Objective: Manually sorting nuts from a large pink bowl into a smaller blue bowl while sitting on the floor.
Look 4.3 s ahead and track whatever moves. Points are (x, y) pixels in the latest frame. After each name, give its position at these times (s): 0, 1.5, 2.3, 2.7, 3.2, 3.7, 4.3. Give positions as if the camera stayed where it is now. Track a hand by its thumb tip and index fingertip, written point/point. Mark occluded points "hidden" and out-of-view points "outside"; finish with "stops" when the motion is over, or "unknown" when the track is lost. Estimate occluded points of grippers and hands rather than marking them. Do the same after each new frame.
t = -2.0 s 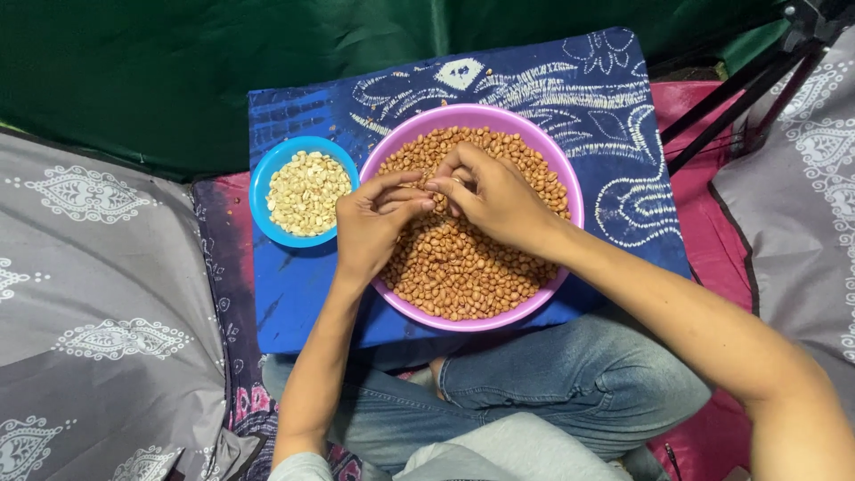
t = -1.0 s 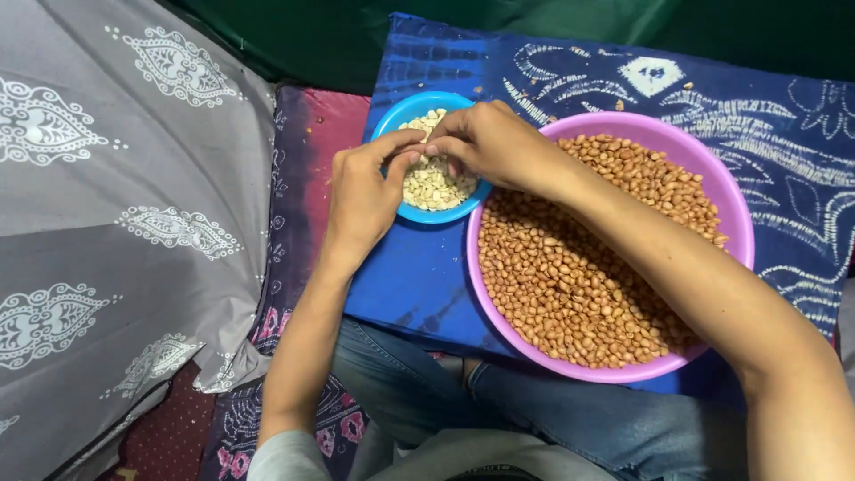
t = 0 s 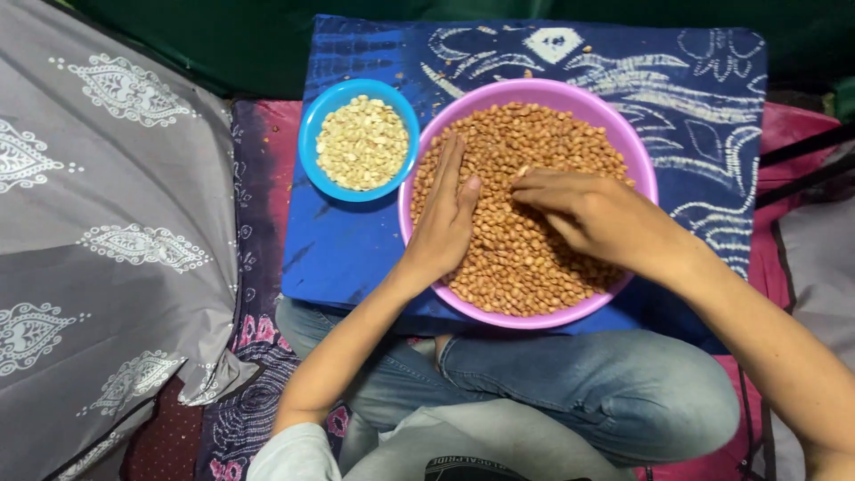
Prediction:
left hand: (473, 178)/(462, 140) (546, 200)/(556, 157) (550, 200)/(554, 192) (540, 197)/(556, 191) (533, 215)/(541, 197) (531, 188)/(549, 178) (529, 190)/(550, 179)
right hand: (552, 214)/(522, 197) (577, 226)/(558, 204) (574, 208)/(560, 174) (581, 218)/(560, 181) (566, 220)/(549, 191) (550, 235)/(524, 215) (575, 210)/(561, 184)

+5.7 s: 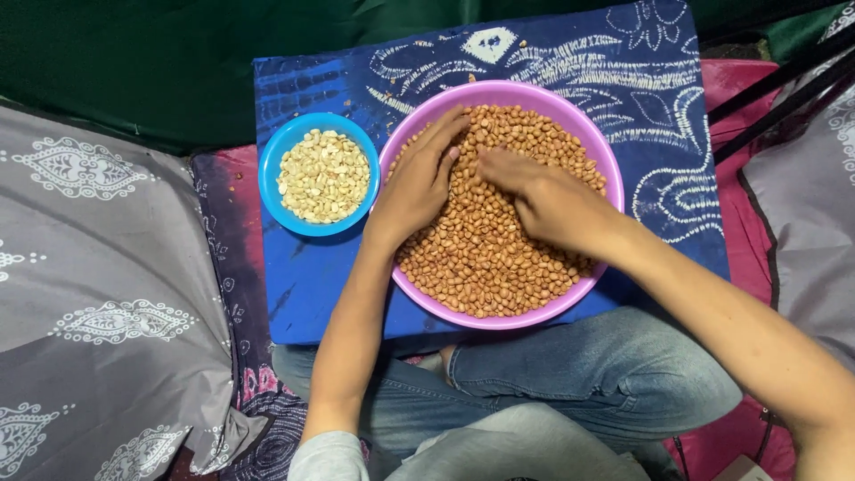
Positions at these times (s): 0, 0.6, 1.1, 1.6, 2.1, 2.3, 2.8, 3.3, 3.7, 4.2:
left hand: (451, 152)/(469, 119) (462, 167)/(472, 136) (488, 168)/(493, 143) (494, 170)/(504, 150) (509, 176)/(510, 171) (500, 170)/(503, 165) (491, 175)/(497, 176) (490, 178)/(489, 175) (482, 195)/(481, 185) (480, 185)/(478, 170)
right hand: (530, 195)/(481, 166) (543, 149)/(509, 107) (514, 178)/(486, 136) (516, 190)/(488, 118) (516, 190)/(496, 103) (509, 186)/(500, 110) (506, 184)/(495, 182) (492, 181)/(498, 185) (492, 196)/(490, 206) (493, 181)/(499, 187)

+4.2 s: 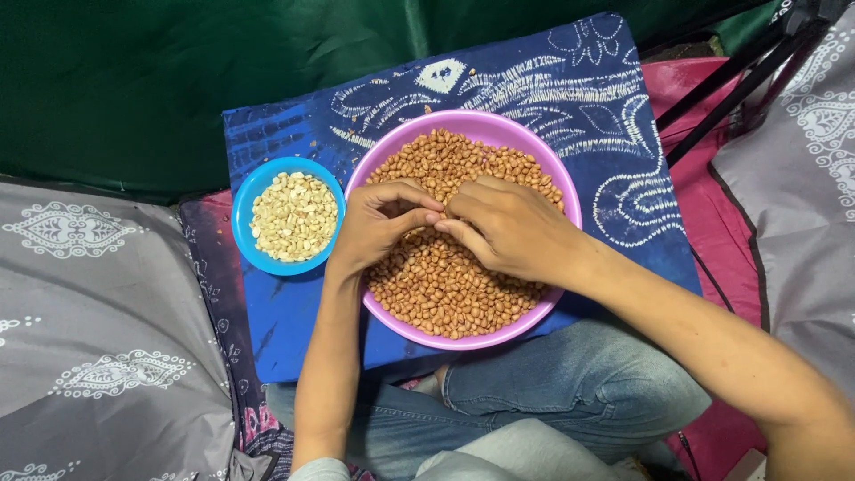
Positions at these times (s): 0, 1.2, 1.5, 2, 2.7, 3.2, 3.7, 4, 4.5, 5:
left hand: (440, 220)/(438, 207) (442, 214)/(437, 201) (441, 228)/(434, 222) (438, 235)/(432, 232) (438, 217)/(436, 212) (438, 216)/(434, 212) (439, 216)/(434, 211) (441, 210)/(440, 208) (430, 200)/(444, 196) (428, 196)/(444, 190)
right hand: (447, 219)/(458, 222) (451, 208)/(451, 211) (447, 226)/(442, 236) (445, 236)/(453, 255) (449, 216)/(458, 234) (445, 214)/(452, 228) (447, 209)/(449, 232) (449, 203)/(453, 225) (450, 198)/(459, 219) (447, 206)/(446, 214)

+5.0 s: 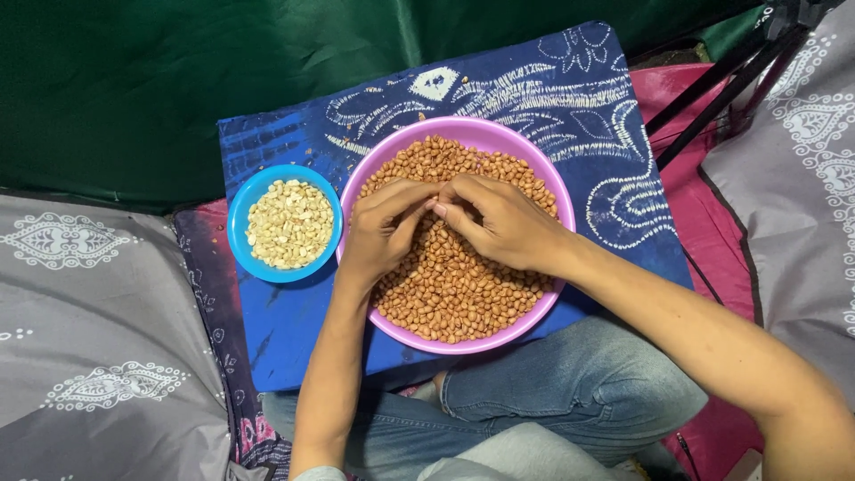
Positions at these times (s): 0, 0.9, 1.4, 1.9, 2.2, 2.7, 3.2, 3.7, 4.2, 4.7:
left hand: (429, 197)/(445, 191) (433, 203)/(436, 201) (432, 199)/(445, 194) (433, 201)/(446, 196) (438, 204)/(441, 200) (431, 204)/(445, 204) (428, 198)/(442, 181) (428, 194)/(423, 177) (435, 197)/(440, 191) (440, 200)/(436, 196)
right hand: (448, 206)/(447, 215) (444, 210)/(445, 200) (441, 209)/(439, 185) (442, 208)/(433, 185) (442, 210)/(432, 183) (437, 209)/(431, 189) (439, 202)/(427, 167) (455, 192)/(433, 180) (457, 196)/(442, 203) (448, 200)/(443, 198)

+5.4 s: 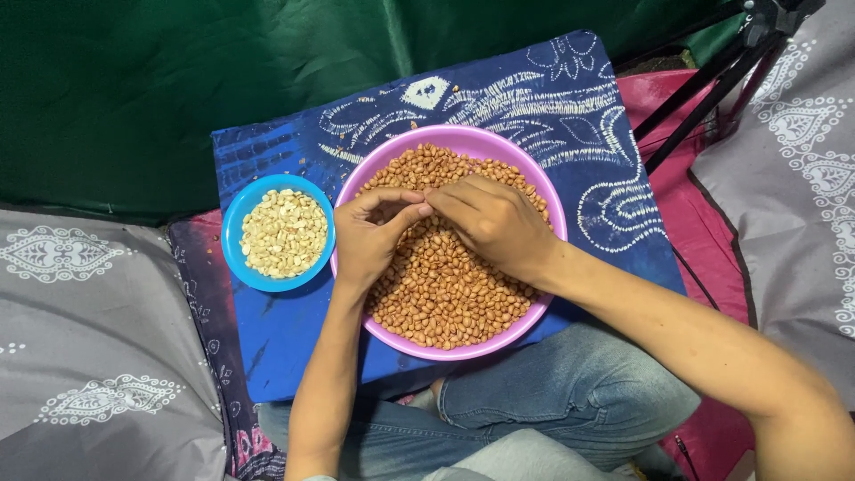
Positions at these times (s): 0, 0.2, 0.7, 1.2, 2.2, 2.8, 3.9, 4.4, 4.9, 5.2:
left hand: (432, 209)/(418, 196) (431, 213)/(418, 201) (428, 215)/(414, 200) (427, 211)/(417, 196) (425, 210)/(422, 195) (427, 205)/(427, 193) (443, 225)/(432, 199) (445, 222)/(431, 190) (438, 221)/(427, 194) (434, 217)/(424, 190)

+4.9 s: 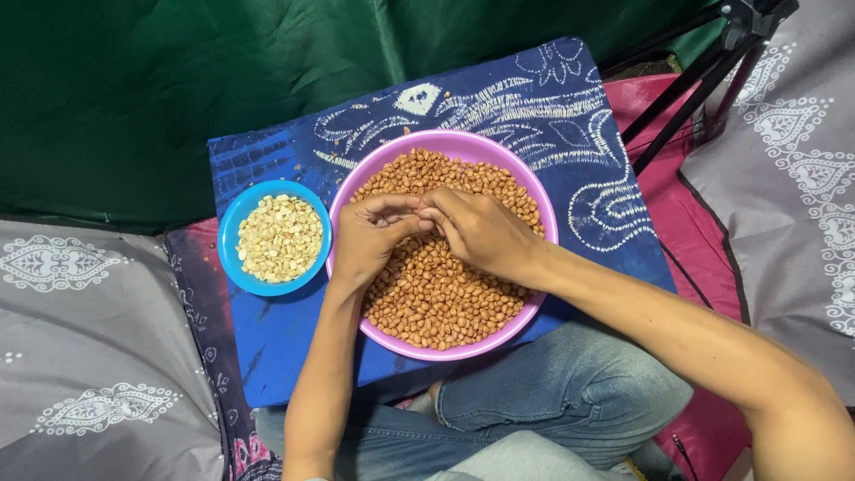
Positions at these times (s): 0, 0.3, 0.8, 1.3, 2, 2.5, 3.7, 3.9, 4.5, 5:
pale split peanut: hidden hidden hidden hidden hidden hidden (421, 207) (423, 206) (438, 196) (431, 201)
left hand: (431, 226)/(420, 201) (427, 222)/(417, 196) (425, 220)/(417, 197) (418, 213)/(416, 200) (421, 219)/(419, 194) (424, 227)/(418, 193) (419, 209)/(409, 179) (422, 210)/(407, 177) (421, 205)/(420, 194) (422, 207)/(419, 189)
right hand: (431, 209)/(424, 212) (424, 206)/(420, 208) (422, 207)/(426, 206) (430, 202)/(430, 199) (430, 217)/(424, 214) (439, 202)/(423, 204) (429, 209)/(415, 194) (426, 204)/(416, 190) (448, 198)/(437, 169) (441, 211)/(433, 161)

